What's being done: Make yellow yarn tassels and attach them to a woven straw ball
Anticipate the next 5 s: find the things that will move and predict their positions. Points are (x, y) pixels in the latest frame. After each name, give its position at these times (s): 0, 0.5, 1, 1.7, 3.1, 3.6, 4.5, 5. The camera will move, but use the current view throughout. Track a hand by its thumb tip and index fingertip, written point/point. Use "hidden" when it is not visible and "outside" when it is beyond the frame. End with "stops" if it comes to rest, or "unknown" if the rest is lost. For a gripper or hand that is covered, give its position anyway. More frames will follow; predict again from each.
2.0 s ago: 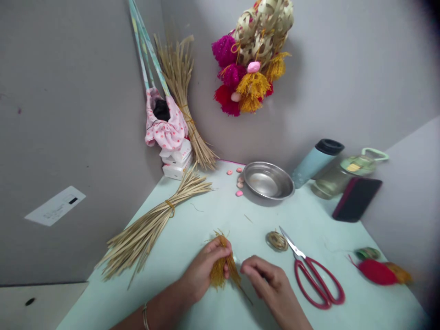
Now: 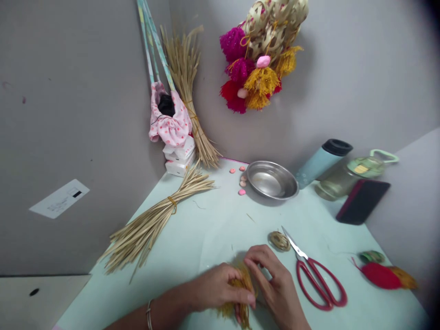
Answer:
yellow yarn tassel: (236, 288) (231, 274) (226, 259) (234, 282) (230, 268) stops
left hand: (258, 298)/(253, 303) (245, 261)/(244, 272) (238, 249)/(237, 258) (252, 278)/(250, 286) (245, 264)/(241, 263) (242, 258)/(239, 260) (240, 259)/(236, 259) (240, 258)/(235, 259)
right hand: (251, 258)/(248, 264) (248, 260)/(249, 272) (250, 256)/(245, 257) (254, 254)/(253, 258) (253, 253)/(248, 267) (243, 259)/(244, 268) (241, 261)/(242, 269) (254, 253)/(251, 260)

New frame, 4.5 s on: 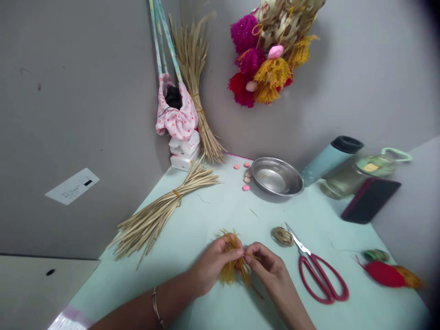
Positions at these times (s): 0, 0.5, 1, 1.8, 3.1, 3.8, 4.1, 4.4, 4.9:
right hand: (245, 253)/(246, 261) (259, 246)/(255, 252) (249, 260)/(236, 253) (259, 245)/(257, 260) (248, 253)/(248, 260) (245, 257)/(247, 264) (247, 252)/(250, 259) (250, 250)/(250, 255) (262, 248)/(256, 238)

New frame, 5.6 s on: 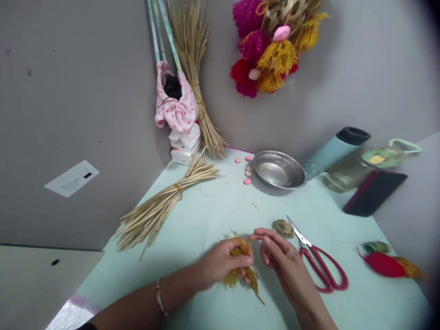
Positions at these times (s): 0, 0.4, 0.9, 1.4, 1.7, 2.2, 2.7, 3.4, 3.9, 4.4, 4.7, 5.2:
yellow yarn tassel: (239, 259) (234, 248) (234, 248) (234, 251) (233, 251) (234, 251) (234, 251) (234, 250) (234, 250) (234, 251) stops
left hand: (256, 260)/(251, 258) (246, 243)/(244, 243) (246, 241)/(244, 243) (251, 247)/(245, 248) (248, 245)/(243, 247) (249, 245)/(245, 248) (249, 246)/(245, 248) (251, 250)/(244, 249) (249, 246)/(245, 249) (250, 250)/(245, 250) (251, 254)/(244, 253) (250, 256)/(245, 254)
right hand: (262, 235)/(255, 236) (252, 246)/(250, 255) (251, 242)/(249, 252) (248, 245)/(250, 252) (257, 238)/(253, 241) (252, 243)/(253, 256) (250, 245)/(250, 250) (258, 239)/(252, 241) (254, 243)/(254, 253) (251, 246)/(253, 248) stops

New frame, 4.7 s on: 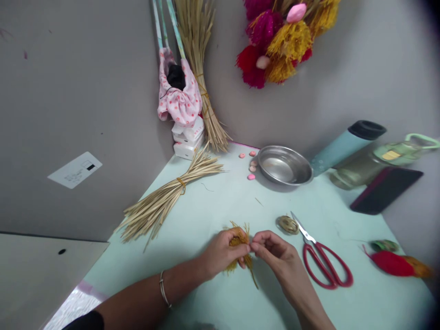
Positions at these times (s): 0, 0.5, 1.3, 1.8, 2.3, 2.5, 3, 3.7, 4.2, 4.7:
yellow yarn tassel: (239, 247) (239, 248) (239, 249) (235, 246) (237, 246) (237, 246) (237, 245) (235, 243) (236, 244) (233, 240)
left hand: (254, 248)/(248, 247) (254, 250)/(249, 249) (256, 251)/(249, 249) (249, 244)/(246, 243) (250, 241)/(247, 241) (252, 241)/(248, 241) (250, 240)/(246, 236) (248, 235)/(243, 235) (250, 237)/(244, 237) (249, 235)/(241, 234)
right hand: (253, 241)/(254, 243) (253, 241)/(254, 245) (253, 242)/(254, 242) (253, 243)/(254, 252) (252, 240)/(254, 249) (252, 240)/(253, 248) (252, 239)/(252, 247) (260, 234)/(255, 250) (259, 241)/(254, 241) (274, 241)/(260, 228)

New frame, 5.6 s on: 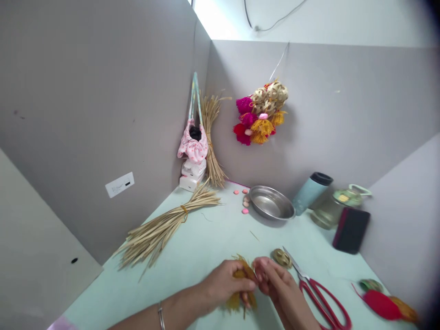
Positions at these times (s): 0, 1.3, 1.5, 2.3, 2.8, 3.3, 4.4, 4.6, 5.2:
left hand: (260, 284)/(254, 281) (258, 276)/(252, 273) (256, 272)/(250, 275) (251, 274)/(249, 277) (253, 269)/(250, 272) (252, 268)/(248, 271) (252, 268)/(246, 271) (261, 282)/(253, 281) (253, 267)/(255, 273)
right hand: (260, 258)/(256, 273) (259, 268)/(257, 285) (257, 268)/(261, 290) (251, 279)/(253, 290) (251, 277)/(253, 291) (249, 278)/(252, 291) (262, 273)/(255, 270) (258, 273)/(261, 290) (256, 283)/(256, 297)

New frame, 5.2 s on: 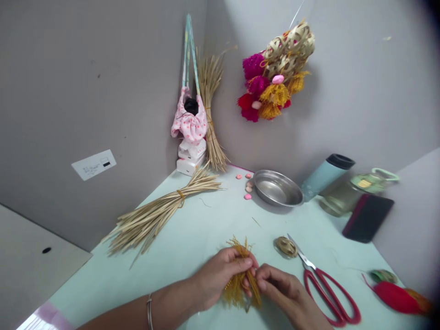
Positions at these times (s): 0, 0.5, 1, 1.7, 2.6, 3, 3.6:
left hand: (256, 261)/(256, 266) (259, 273)/(251, 266) (256, 266)/(252, 267) (253, 267)/(251, 267) (252, 260)/(246, 263) (250, 261)/(245, 264) (257, 271)/(251, 269)
right hand: (258, 277)/(257, 291) (271, 263)/(261, 271) (258, 268)/(262, 283) (253, 273)/(257, 285) (260, 281)/(247, 272) (264, 280)/(251, 269) (257, 270)/(256, 282)

